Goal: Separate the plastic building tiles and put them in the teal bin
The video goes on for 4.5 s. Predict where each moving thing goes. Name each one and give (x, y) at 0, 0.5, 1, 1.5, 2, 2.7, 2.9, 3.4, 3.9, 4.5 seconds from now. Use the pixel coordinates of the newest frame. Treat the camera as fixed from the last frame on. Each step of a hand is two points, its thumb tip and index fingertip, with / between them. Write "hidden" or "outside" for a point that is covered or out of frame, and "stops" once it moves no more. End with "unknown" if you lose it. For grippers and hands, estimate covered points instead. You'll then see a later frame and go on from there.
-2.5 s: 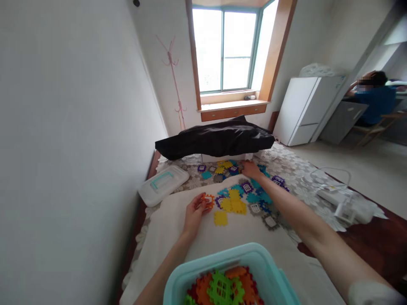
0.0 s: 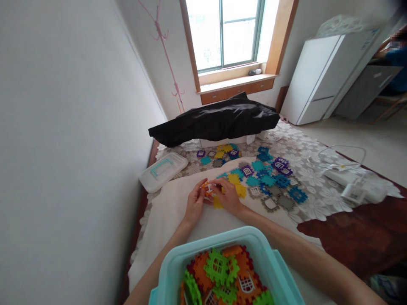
right hand: (212, 186)/(209, 186) (215, 182)/(216, 182) (212, 184)/(216, 185) (211, 184)/(217, 185) (211, 183)/(217, 185) (212, 182)/(218, 184) (212, 182)/(218, 184) (212, 183)/(218, 185) (217, 180)/(217, 180) (211, 188)/(209, 189)

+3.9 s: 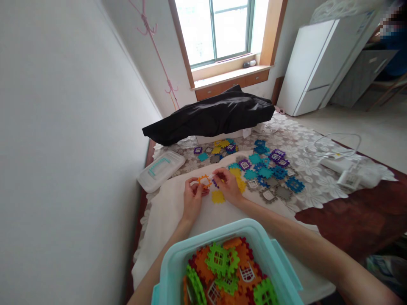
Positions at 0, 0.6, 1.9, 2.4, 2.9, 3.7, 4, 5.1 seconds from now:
white window insert: (214, 182) (207, 185) (206, 184) (206, 184) (208, 186) (208, 182) (208, 185) (209, 185)
left hand: (204, 182)/(198, 179) (201, 183)/(203, 180) (204, 185)/(206, 178) (204, 184)/(206, 178) (206, 185)/(207, 179) (204, 185)/(205, 178) (206, 185)/(208, 178) (213, 191)/(210, 179)
right hand: (213, 176)/(214, 175) (208, 184)/(206, 185) (208, 183)/(206, 182) (208, 183)/(206, 182) (208, 184)/(205, 184) (209, 181)/(208, 181) (208, 182)/(208, 182) (211, 182)/(212, 182)

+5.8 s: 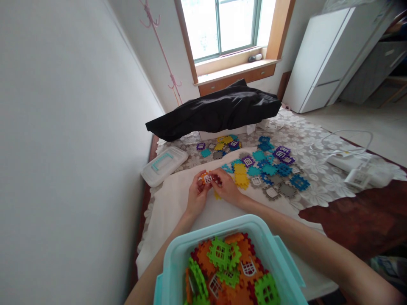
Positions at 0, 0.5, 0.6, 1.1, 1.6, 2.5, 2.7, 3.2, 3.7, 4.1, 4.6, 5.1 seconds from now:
orange frame tile: (206, 179) (208, 179) (208, 180) (210, 182) (221, 219) (243, 267) stops
white window insert: (208, 179) (209, 180) (209, 181) (211, 184) (222, 219) (243, 267) stops
yellow square tile: (218, 195) (218, 195) (218, 195) (218, 195) (218, 192) (218, 187) (217, 186) (215, 187) (212, 186) (210, 185) (212, 187) (218, 191)
bunch of yellow tiles: (242, 176) (242, 176) (242, 176) (242, 176) (242, 176) (242, 176) (242, 176) (242, 176) (240, 179) (235, 184) (238, 190) (240, 185)
left hand: (212, 183)/(206, 172) (213, 183)/(207, 175) (211, 182)/(207, 179) (213, 182)/(210, 183) (212, 183)/(211, 183) (219, 192)/(220, 181) (218, 192)/(218, 180) (217, 192)/(212, 178) (215, 189)/(211, 178) (214, 185)/(210, 179) (215, 184)/(212, 178) (219, 188)/(219, 185)
right hand: (212, 182)/(208, 177) (212, 177)/(212, 172) (212, 177)/(212, 176) (214, 178)/(214, 178) (212, 209)/(209, 209) (248, 163)/(247, 155) (247, 164)/(246, 154) (248, 162)/(245, 153) (238, 186)/(231, 164) (243, 189)/(232, 173) (242, 177)/(235, 174) (242, 178)/(237, 174)

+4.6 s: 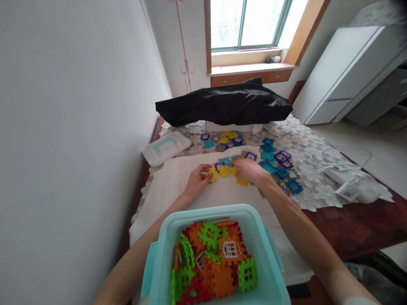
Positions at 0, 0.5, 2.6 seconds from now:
bunch of yellow tiles: (240, 178) (242, 175) (229, 172)
left hand: (214, 173)/(212, 168) (217, 178)/(218, 175) (210, 171)/(211, 168)
right hand: (241, 171)/(234, 168) (241, 173)/(236, 168) (225, 179)/(221, 170)

